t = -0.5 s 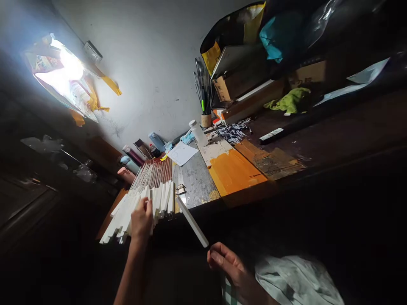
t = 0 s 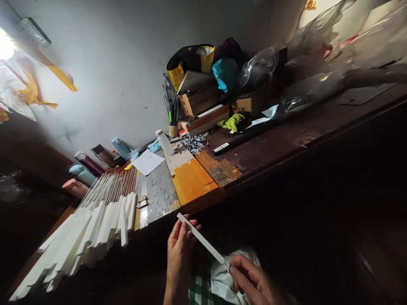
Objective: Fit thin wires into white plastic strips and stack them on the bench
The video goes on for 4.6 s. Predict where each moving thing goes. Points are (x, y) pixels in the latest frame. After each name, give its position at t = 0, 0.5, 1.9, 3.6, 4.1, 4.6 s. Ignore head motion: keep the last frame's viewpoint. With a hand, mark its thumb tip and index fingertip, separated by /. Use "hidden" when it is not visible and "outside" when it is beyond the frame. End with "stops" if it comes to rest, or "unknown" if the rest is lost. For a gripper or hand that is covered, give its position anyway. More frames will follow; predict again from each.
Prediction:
white plastic strip: (201, 239) (242, 229) (238, 214) (246, 222) (235, 222) (232, 242)
left hand: (187, 222)/(188, 217) (223, 209)/(225, 207) (221, 196)/(224, 197) (227, 205)/(231, 204) (219, 205)/(222, 202) (224, 216)/(240, 222)
right hand: (230, 265)/(236, 283) (275, 255)/(279, 273) (269, 240)/(269, 244) (277, 248)/(283, 271) unknown

